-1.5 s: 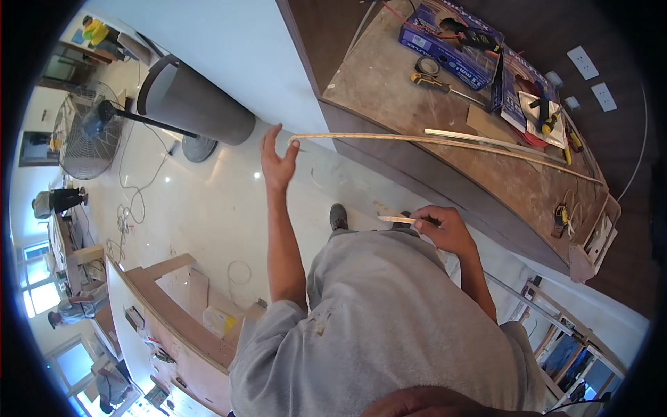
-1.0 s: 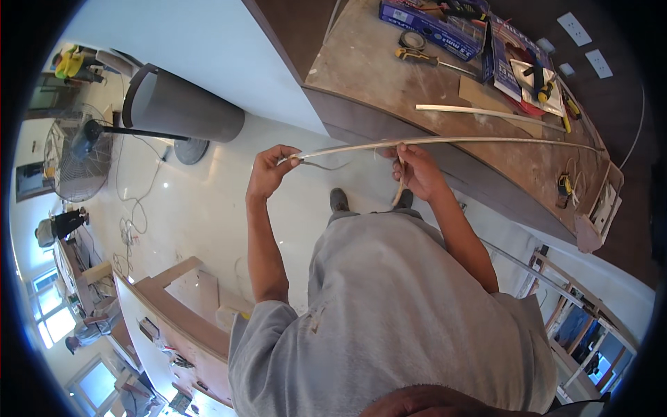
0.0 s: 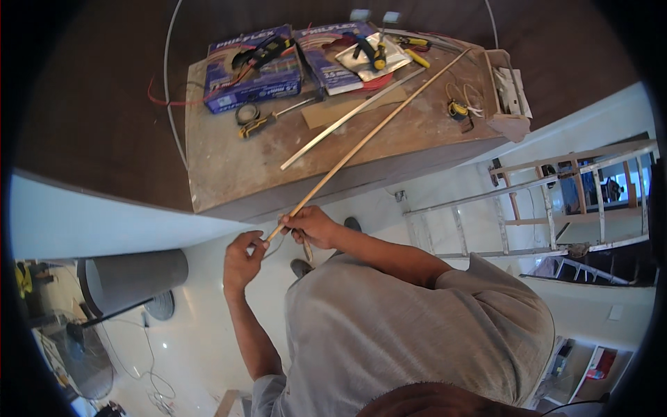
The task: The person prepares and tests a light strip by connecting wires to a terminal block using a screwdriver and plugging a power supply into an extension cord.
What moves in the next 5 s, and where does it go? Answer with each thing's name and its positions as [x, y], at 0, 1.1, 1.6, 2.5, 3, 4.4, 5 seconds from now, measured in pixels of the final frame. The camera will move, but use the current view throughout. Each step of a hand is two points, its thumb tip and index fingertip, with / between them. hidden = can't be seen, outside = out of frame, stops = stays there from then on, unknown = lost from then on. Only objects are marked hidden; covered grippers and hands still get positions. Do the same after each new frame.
long rigid light strip: [370, 136] [374, 129] [369, 128] [366, 129] [366, 129] [363, 125] [351, 115]
short flexible LED strip with wire leads: [307, 250] [333, 224] stops
left hand: [265, 241]/[260, 231] [253, 242]/[256, 243] [238, 240]/[241, 243] [238, 241]/[237, 243] [237, 242]/[236, 244] [233, 237]/[233, 238] [258, 194]/[253, 180]
right hand: [283, 214]/[281, 220] [309, 192]/[307, 202] [309, 197]/[306, 206] [310, 199]/[309, 211] [308, 200]/[308, 212] [312, 202]/[311, 214] [312, 206]/[311, 218]

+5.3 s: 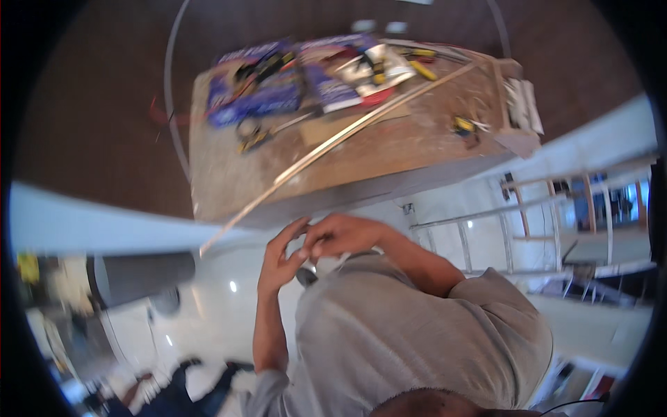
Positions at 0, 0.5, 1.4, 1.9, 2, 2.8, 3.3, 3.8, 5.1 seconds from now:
short flexible LED strip with wire leads: [313, 262] [296, 228] [324, 201] [330, 169] [345, 174] [355, 163] [271, 177] [248, 204] [386, 175]
black power supply with red and black wires: [269, 67] [269, 67] [269, 67] [269, 67] [269, 67] [269, 67] [269, 67] [269, 71] [410, 137]
left hand: [314, 246]/[308, 218] [240, 273]/[241, 269] [257, 235]/[257, 230] [329, 205]/[321, 179] [350, 184]/[344, 164] [353, 167]/[353, 161] [271, 180]/[272, 176] [247, 206]/[249, 204] [381, 175]/[379, 174]
right hand: [314, 252]/[312, 254] [396, 187]/[391, 181] [426, 155]/[398, 134] [362, 168]/[358, 167] [348, 178]/[343, 176] [361, 156]/[360, 158] [278, 97]/[273, 84] [282, 71]/[264, 59] [403, 149]/[401, 161]

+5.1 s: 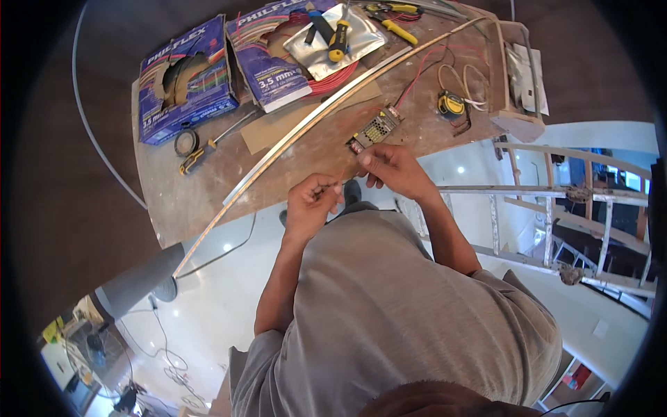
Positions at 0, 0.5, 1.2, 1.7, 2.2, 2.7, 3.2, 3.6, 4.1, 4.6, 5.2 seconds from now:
short flexible LED strip with wire leads: [345, 182] [340, 198] [326, 187] [326, 190] [335, 174] [337, 171] [339, 168] [341, 165] [350, 162] [351, 159] [352, 156]
screwdriver with thick yellow and black handle: [339, 40] [339, 40] [339, 40] [339, 40] [339, 40] [339, 40] [339, 40] [370, 34] [434, 104] [457, 114] [429, 123]
left hand: [338, 184]/[338, 181] [338, 184]/[337, 182] [322, 184]/[322, 183] [325, 186]/[325, 185] [336, 170]/[336, 168] [346, 173]/[348, 163] [341, 180]/[341, 176] [340, 161]/[341, 161] [348, 159]/[349, 157] [348, 152]/[350, 153] [349, 154]/[351, 157]
right hand: [364, 152]/[365, 161] [362, 145]/[369, 132] [362, 155]/[365, 144] [362, 164]/[362, 151] [363, 154]/[362, 144] [219, 165]/[213, 154] [251, 97]/[253, 72] [375, 44]/[386, 30] [454, 100]/[457, 82] [476, 105]/[481, 81] [441, 116]/[448, 93]

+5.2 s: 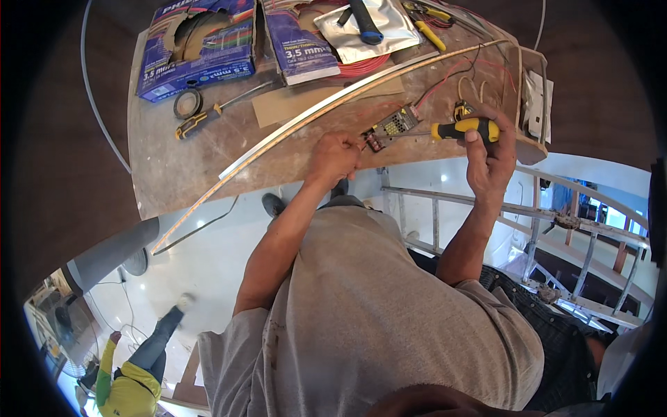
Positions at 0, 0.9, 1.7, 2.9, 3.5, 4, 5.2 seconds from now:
short flexible LED strip with wire leads: [363, 147] [363, 147] [359, 147] [334, 168] [321, 167] [338, 168] [363, 178]
screwdriver with thick yellow and black handle: [461, 130] [421, 125] [432, 134] [418, 154] [348, 154] [366, 175] [447, 116]
left hand: [361, 144]/[361, 148] [359, 143]/[361, 149] [364, 143]/[361, 149] [324, 165]/[330, 167] [315, 167]/[321, 170] [332, 162]/[334, 167] [367, 144]/[371, 141]
right hand: [471, 126]/[482, 106] [430, 139]/[422, 115] [431, 148]/[436, 106] [391, 161]/[386, 137] [327, 153]/[336, 152] [357, 139]/[364, 142] [465, 98]/[468, 92]

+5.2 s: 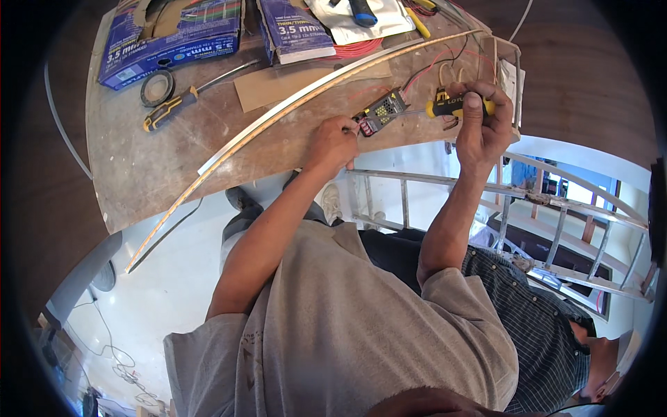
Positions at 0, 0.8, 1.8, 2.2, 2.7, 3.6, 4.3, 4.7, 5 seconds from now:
short flexible LED strip with wire leads: [350, 164] [350, 159] hidden hidden [321, 167] [319, 161] [319, 160] [321, 160] [315, 160]
screwdriver with thick yellow and black handle: [453, 106] [444, 106] [447, 105] [444, 107] [455, 103] [441, 121] [427, 114] [428, 111] [423, 103]
left hand: [355, 129]/[357, 126] [355, 127]/[356, 128] [352, 126]/[358, 132] [354, 123]/[357, 129] [352, 121]/[353, 127] [353, 115]/[351, 121] stops
right hand: [473, 91]/[475, 86] [456, 103]/[456, 83] [456, 120]/[450, 88] [460, 117]/[453, 93] [459, 111]/[456, 77] [458, 124]/[463, 95] [458, 120]/[465, 100] [448, 107]/[460, 96] [449, 114]/[447, 84]

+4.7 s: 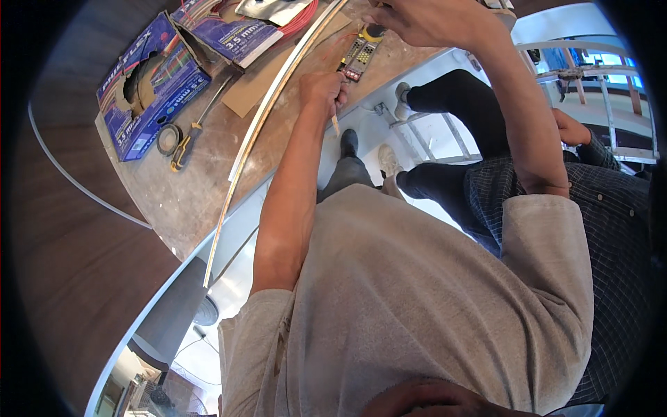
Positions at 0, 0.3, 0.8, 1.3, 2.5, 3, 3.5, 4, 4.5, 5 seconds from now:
screwdriver with thick yellow and black handle: [373, 30] [363, 27] [390, 20] [371, 24] [408, 86] [383, 62] [427, 75] [440, 82] [440, 72] [440, 70]
left hand: [343, 73]/[344, 78] [346, 74]/[346, 80] [342, 81]/[342, 85] [344, 74]/[348, 78] [346, 93]/[346, 84] [346, 93]/[347, 85] [346, 95]/[343, 91] [346, 90]/[342, 87] stops
right hand: [385, 16]/outside [393, 21]/outside [380, 12]/outside [369, 9]/outside [418, 88]/[404, 80] [368, 70]/[371, 66] [431, 84]/[429, 60] [447, 88]/[443, 71] [445, 77]/[439, 59] [446, 74]/[439, 58]

